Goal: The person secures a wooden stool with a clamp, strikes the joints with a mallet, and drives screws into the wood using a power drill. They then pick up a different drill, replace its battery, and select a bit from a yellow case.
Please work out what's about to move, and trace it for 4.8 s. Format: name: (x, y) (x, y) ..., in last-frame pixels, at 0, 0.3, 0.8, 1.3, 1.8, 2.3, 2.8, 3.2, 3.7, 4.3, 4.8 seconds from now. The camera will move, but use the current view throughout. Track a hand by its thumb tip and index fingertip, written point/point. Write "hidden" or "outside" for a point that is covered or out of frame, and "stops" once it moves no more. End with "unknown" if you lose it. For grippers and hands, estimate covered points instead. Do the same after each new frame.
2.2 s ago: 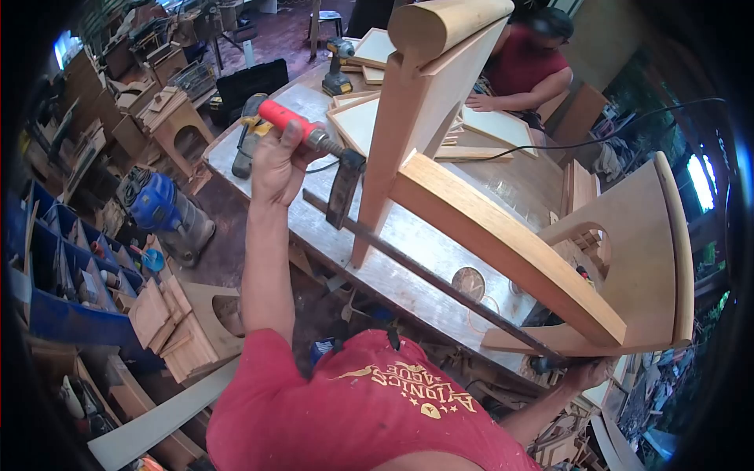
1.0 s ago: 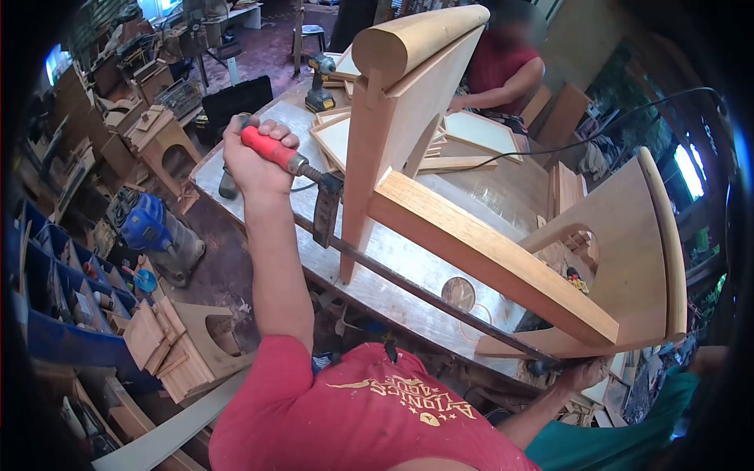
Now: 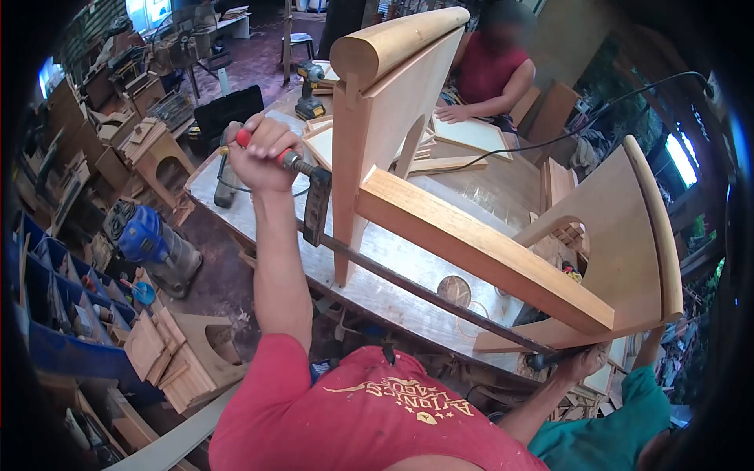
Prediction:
long bar clamp with red handle: (401, 283) (396, 282) (396, 279) (396, 279) (399, 277) (399, 279) (482, 311) (495, 326) (492, 319) (391, 278) (395, 272)
left hand: (233, 119)/(251, 126) (227, 129)/(242, 127) (234, 125)/(258, 122) (229, 122)/(253, 125) (229, 125)/(235, 142) (241, 116)/(259, 118) (228, 130)/(256, 121) (231, 119)/(236, 131) (240, 102)/(238, 115) (231, 122)/(247, 126) (227, 119)/(234, 128)

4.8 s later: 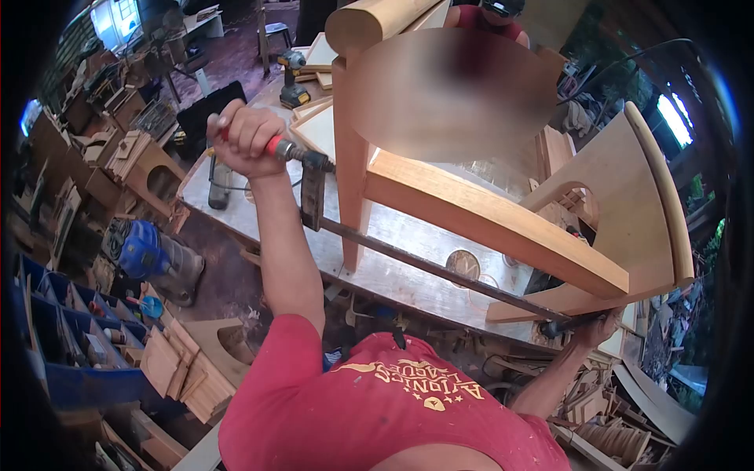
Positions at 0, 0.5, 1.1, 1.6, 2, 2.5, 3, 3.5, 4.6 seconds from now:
long bar clamp with red handle: (409, 259) (413, 260) (458, 281) (454, 277) (419, 262) (405, 260) (400, 260) (408, 265) (409, 263)
left hand: (209, 119)/(219, 128) (303, 146)/(308, 140) (310, 153)/(327, 162) (298, 155)/(310, 165) (317, 233)/(304, 192) (311, 234)/(307, 204) (241, 150)/(251, 119) (222, 140)/(247, 113) (237, 129)/(259, 111)
right hand: (621, 305)/(616, 286) (615, 306)/(616, 288) (589, 325)/(600, 327) (518, 286)/(504, 302) (532, 291)/(520, 310) stops

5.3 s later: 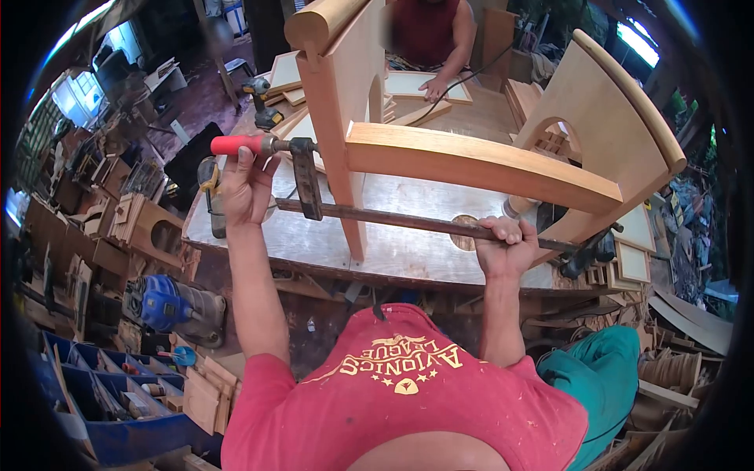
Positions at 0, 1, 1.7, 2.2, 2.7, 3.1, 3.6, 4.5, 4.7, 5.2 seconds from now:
long bar clamp with red handle: (401, 220) (448, 230) (402, 222) (408, 221) (394, 220) (406, 221) (453, 229) stops
left hand: (234, 150)/(247, 135) (322, 224)/(316, 188) (323, 230)/(308, 187) (193, 148)/(233, 139) (197, 153)/(212, 152) (213, 132)/(224, 129) (214, 136)/(218, 131) (349, 176)/(312, 155) stops
right hand: (525, 222)/(523, 242) (521, 224)/(518, 244) (520, 224)/(516, 243) (523, 224)/(517, 243) (519, 222)/(514, 242) (518, 222)/(514, 242) (520, 223)/(516, 242) (598, 89)/(606, 118) (615, 71)/(621, 107) (587, 86)/(595, 119)

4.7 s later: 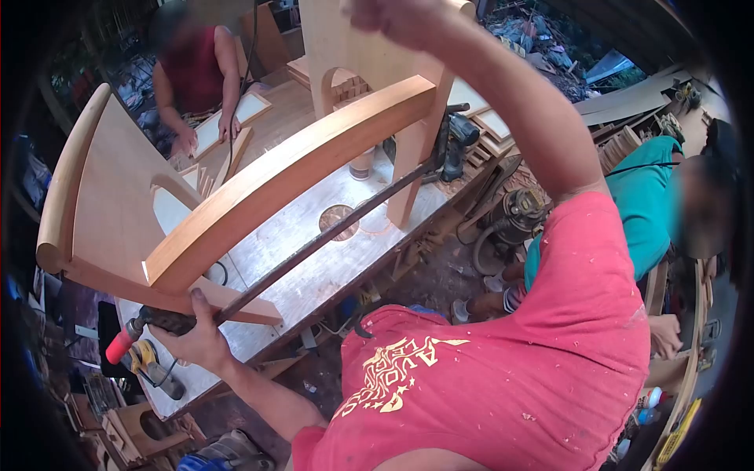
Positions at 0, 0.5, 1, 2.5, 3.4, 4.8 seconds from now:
wooden mallet: (457, 108) (457, 108) (457, 108) hidden hidden (436, 88)
left hand: (192, 289)/(156, 297) (192, 286)/(158, 297) (193, 287)/(158, 297) (198, 290)/(160, 299) (198, 289)/(161, 301) (183, 302)/(151, 331)
right hand: outside/(358, 14) (315, 25)/(346, 46) outside/(338, 26) outside/(374, 29) outside (443, 102)/(438, 99)

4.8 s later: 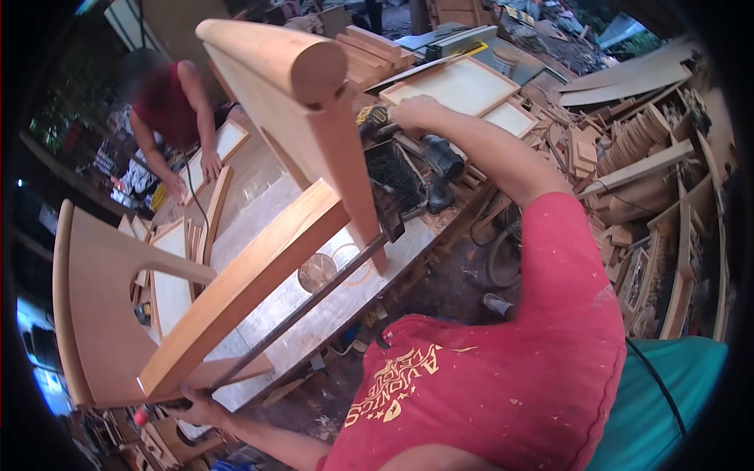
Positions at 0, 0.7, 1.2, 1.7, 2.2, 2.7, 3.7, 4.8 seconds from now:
long bar clamp with red handle: (300, 312) (299, 315) (303, 318) (299, 319) (298, 311) (291, 331) stops
wooden mallet: (384, 131) (387, 116) (376, 102) (358, 70) (452, 57) (418, 298) (298, 260) (325, 259)
left hand: (178, 382)/(161, 401) (173, 383)/(159, 405) (173, 383)/(158, 403) (171, 380)/(154, 401) (175, 384)/(158, 404) (206, 384)/(164, 375) (242, 331)/(200, 321) (246, 330)/(200, 315)
right hand: (412, 128)/(408, 123) (384, 84)/(380, 81) (337, 48)/(333, 47) (374, 21)/(373, 20) (464, 163)/(473, 149) (413, 369)/(415, 363) (247, 308)/(255, 318) (227, 281)/(219, 281)

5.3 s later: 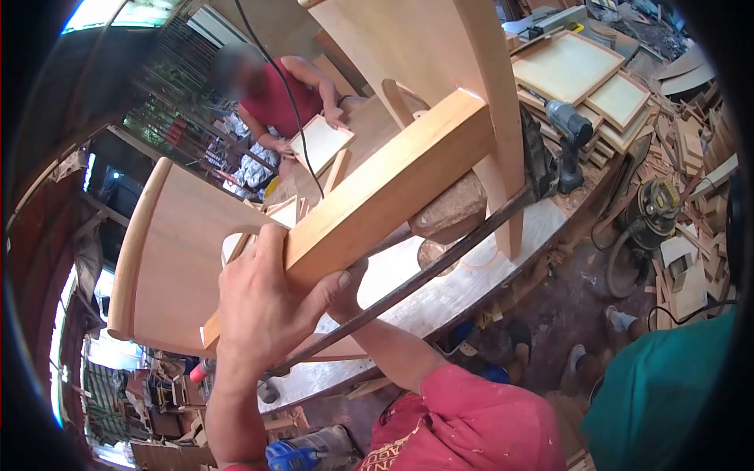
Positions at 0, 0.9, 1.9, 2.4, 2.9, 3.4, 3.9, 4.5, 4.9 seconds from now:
wooden mallet: (443, 213) (466, 215) (454, 218) (464, 218) (454, 218) (498, 282) (583, 328) (646, 275) (641, 253)
left hand: (343, 279)/(290, 253) (344, 281)/(296, 243) (354, 281)/(302, 245) (350, 282)/(300, 246) (348, 280)/(294, 241) (461, 218)/(395, 166) (568, 120)/(469, 137) (541, 75)/(489, 130) (543, 77)/(489, 132)
right hand: (331, 240)/(324, 243) (353, 242)/(347, 245) (342, 247)/(334, 245) (355, 241)/(351, 249) (409, 286)/(411, 291) (487, 337)/(495, 336) (542, 335)/(539, 330) (581, 304)/(563, 292) (578, 288)/(564, 255)

